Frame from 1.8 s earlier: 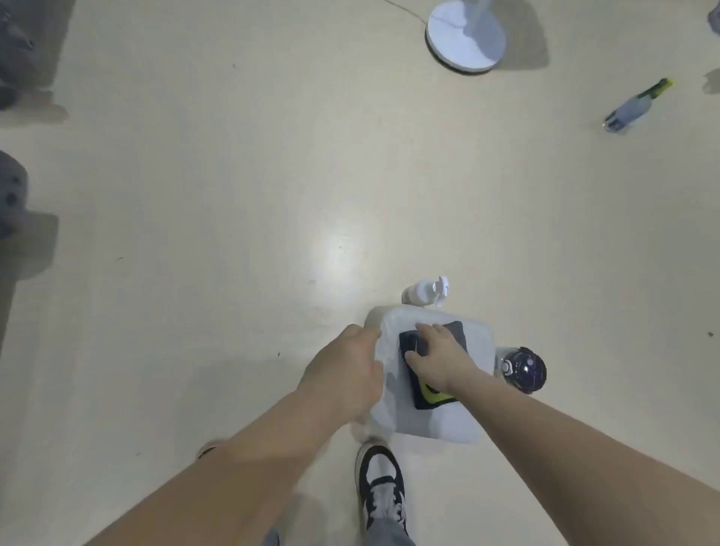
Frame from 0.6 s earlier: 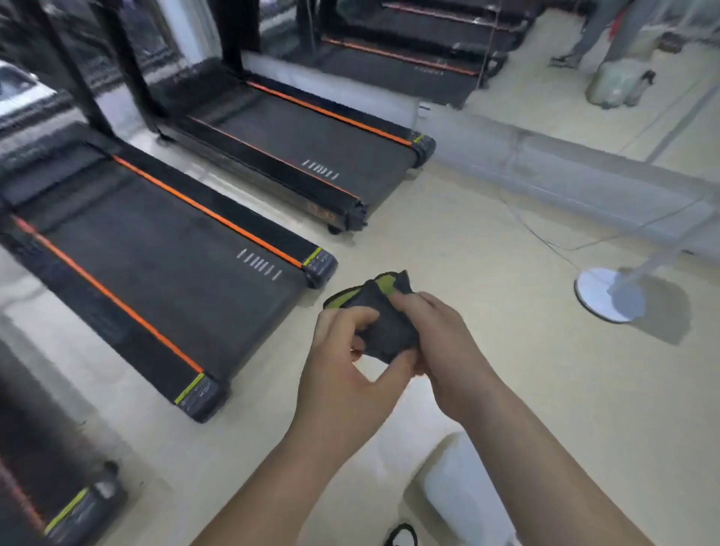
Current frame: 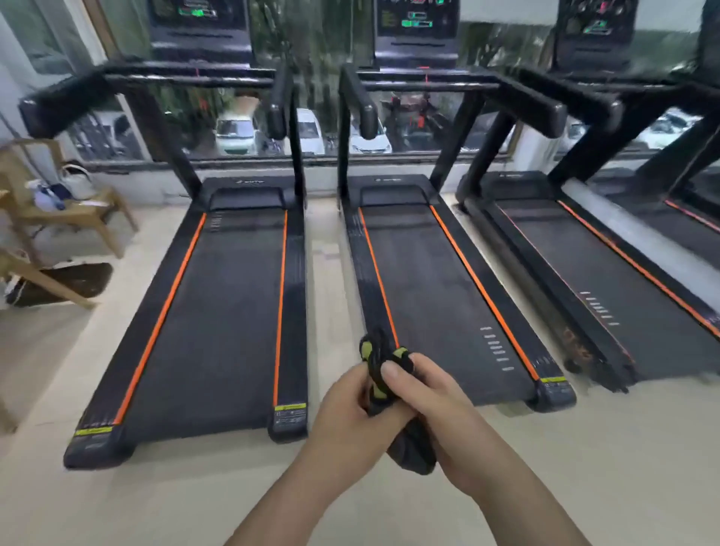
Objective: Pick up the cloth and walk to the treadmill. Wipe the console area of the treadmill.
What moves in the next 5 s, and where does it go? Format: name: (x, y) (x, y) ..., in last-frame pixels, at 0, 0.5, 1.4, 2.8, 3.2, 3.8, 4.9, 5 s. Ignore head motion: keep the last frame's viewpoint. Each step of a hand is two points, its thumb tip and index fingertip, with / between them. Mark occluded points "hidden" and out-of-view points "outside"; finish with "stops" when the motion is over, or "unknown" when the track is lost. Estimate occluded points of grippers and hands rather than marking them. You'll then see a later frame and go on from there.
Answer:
gray and green cleaning cloth: (396, 400) (202, 271) (173, 143) (145, 23) (134, 40) (131, 42) (136, 57) (138, 56)
left hand: (416, 394)/(413, 377) (188, 303)/(191, 292) (161, 144)/(178, 158) (141, 11)/(146, 23) (126, 27)/(131, 38) (134, 46)/(132, 47) (136, 51)/(138, 58) (141, 52)/(139, 55)
right hand: (378, 372)/(383, 389) (232, 227)/(219, 237) (184, 112)/(170, 122) (151, 6)/(158, 9) (141, 29)/(142, 27) (147, 59)/(147, 46) stops

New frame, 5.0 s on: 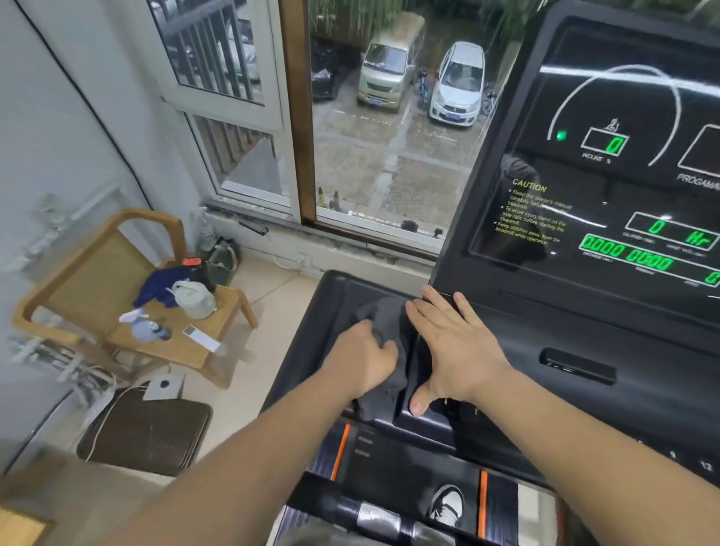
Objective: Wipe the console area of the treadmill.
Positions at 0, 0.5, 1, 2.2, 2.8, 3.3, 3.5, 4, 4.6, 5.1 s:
gray and green cleaning cloth: (380, 349) (398, 364) (410, 396) (372, 355) (367, 294) (370, 290) (369, 283) (371, 284) (362, 349) (357, 352)
left hand: (394, 338)/(384, 344) (381, 356)/(382, 346) (391, 437)/(409, 411) (369, 348)/(365, 355) (385, 323)/(386, 283) (380, 319)/(386, 287) (398, 303)/(392, 276) (394, 298)/(393, 275) (380, 379)/(382, 373) (395, 368)/(366, 371)
right hand: (405, 409)/(410, 297) (405, 410)/(412, 310) (427, 365)/(412, 306) (406, 409)/(413, 308) (407, 410)/(409, 305) (407, 407)/(411, 305) (407, 409)/(409, 305) stops

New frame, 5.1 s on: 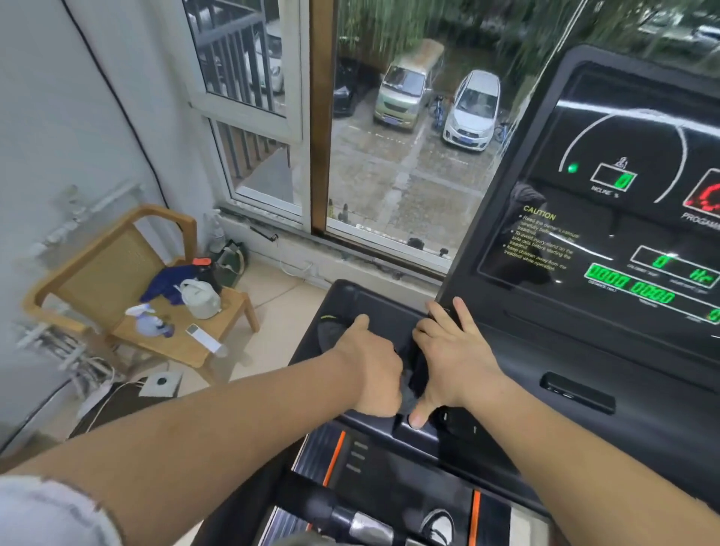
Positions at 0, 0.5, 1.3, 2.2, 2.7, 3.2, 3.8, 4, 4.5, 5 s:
gray and green cleaning cloth: (362, 360) (368, 363) (373, 314) (370, 383) (384, 401) (277, 346) (340, 303) (324, 339) (325, 334) (323, 318)
left hand: (398, 379)/(369, 380) (384, 391)/(377, 382) (390, 350)/(383, 330) (387, 441)/(387, 415) (403, 439)/(396, 405) (298, 366)/(282, 366) (361, 323)/(351, 289) (336, 379)/(331, 338) (334, 362)/(334, 324) (334, 338)/(330, 305)
right hand: (407, 426)/(416, 326) (407, 422)/(415, 329) (408, 422)/(416, 331) (414, 410)/(415, 329) (411, 416)/(412, 337) (366, 410)/(377, 312) (360, 404)/(376, 307) stops

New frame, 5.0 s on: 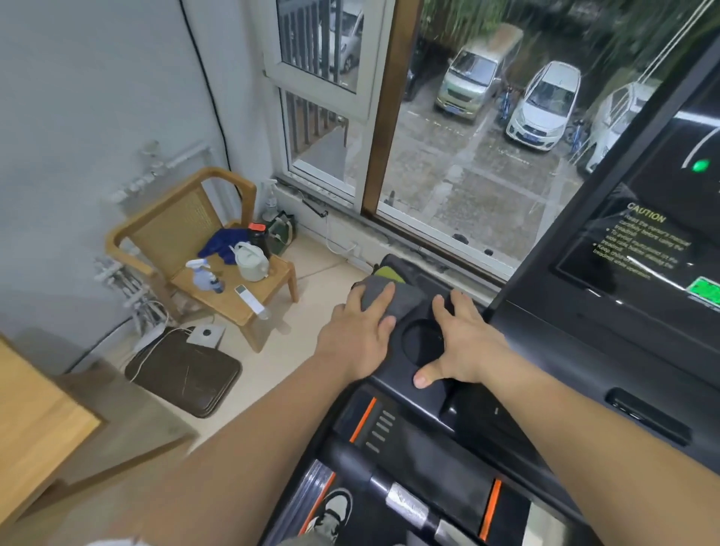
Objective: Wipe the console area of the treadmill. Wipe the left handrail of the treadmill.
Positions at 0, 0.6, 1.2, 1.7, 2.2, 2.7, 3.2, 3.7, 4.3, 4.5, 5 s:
gray and green cleaning cloth: (382, 293) (350, 337) (342, 337) (343, 351) (310, 408) (314, 397) (296, 429) (233, 520) outside outside outside
left hand: (391, 314)/(390, 281) (346, 356)/(338, 321) (337, 351)/(331, 321) (334, 371)/(323, 334) (320, 449)/(319, 398) (334, 444)/(335, 388) outside outside outside outside outside
right hand: (411, 378)/(439, 285) (375, 398)/(382, 320) (376, 392)/(384, 317) (375, 391)/(383, 317) (379, 388)/(385, 317) (369, 413)/(355, 343) (293, 498)/(271, 405) outside/(208, 525) outside outside outside

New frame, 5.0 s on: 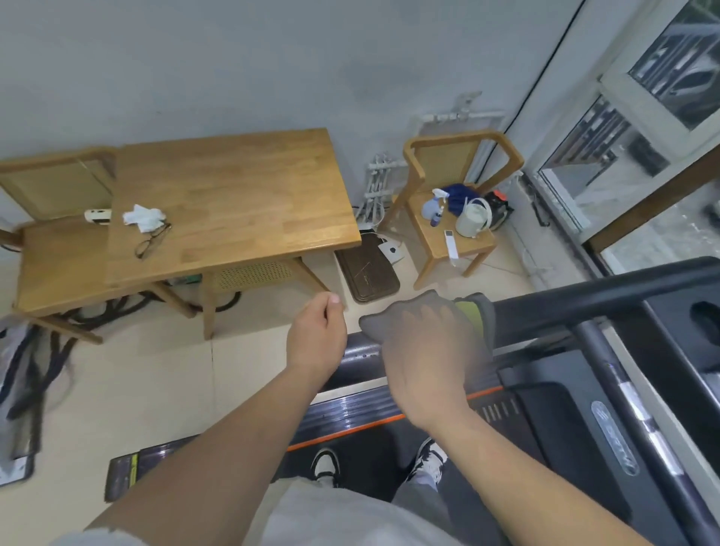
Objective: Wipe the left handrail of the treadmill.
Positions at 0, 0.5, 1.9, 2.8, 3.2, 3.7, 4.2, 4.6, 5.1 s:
gray and green cleaning cloth: (433, 321) (380, 336) (381, 337) (398, 323) (507, 307) (505, 307) (517, 309) (572, 294) (539, 308)
left hand: (332, 297)/(340, 319) (300, 320)/(310, 318) (284, 334)/(295, 323) (406, 333)/(386, 320) (526, 315)/(494, 303) (524, 317)/(511, 286) (525, 337)/(523, 299) (578, 308)/(580, 275) (545, 336)/(566, 296)
right hand: (393, 343)/(408, 323) (344, 357)/(362, 336) (343, 351)/(365, 328) (535, 330)/(539, 286) (538, 318)/(537, 290) (577, 308)/(575, 279) (576, 307)/(582, 282) (579, 310)/(587, 281) (655, 285)/(639, 296)

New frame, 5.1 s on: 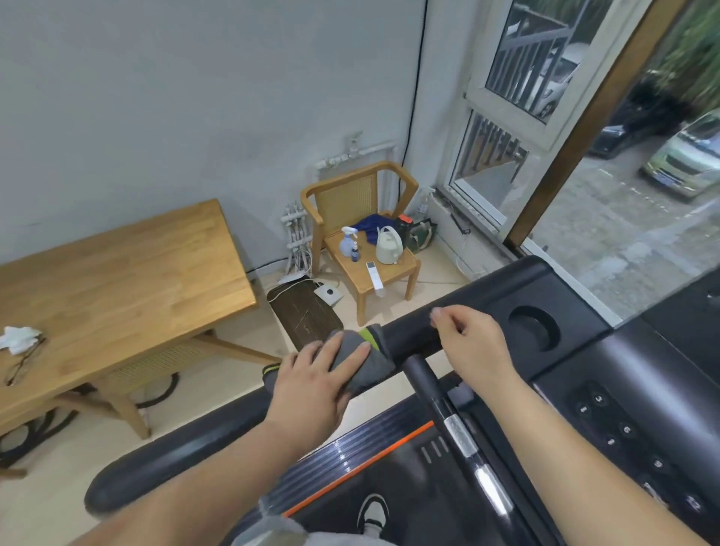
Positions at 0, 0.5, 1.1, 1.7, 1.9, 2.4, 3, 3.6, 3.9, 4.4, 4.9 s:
gray and green cleaning cloth: (343, 360) (380, 356) (329, 368) (258, 424) (167, 481) (274, 425) (236, 447) (375, 368) (301, 411) (253, 496) (422, 478)
left hand: (356, 388)/(366, 342) (359, 402)/(388, 373) (313, 438)/(355, 401) (165, 427)/(194, 398) (119, 441)/(147, 419) (116, 456)/(144, 433) (161, 439)/(193, 420) (238, 416)/(271, 392) (187, 436)/(225, 414) (212, 518)/(240, 505) (399, 480)/(416, 481)
right hand: (440, 312)/(432, 325) (462, 334)/(449, 335) (345, 371)/(349, 356) (232, 411)/(299, 429) (142, 465)/(210, 480) (267, 396)/(309, 431) (232, 420)/(275, 444) (380, 333)/(390, 370) (303, 396)/(323, 417) (297, 478)/(267, 462) (444, 489)/(414, 511)

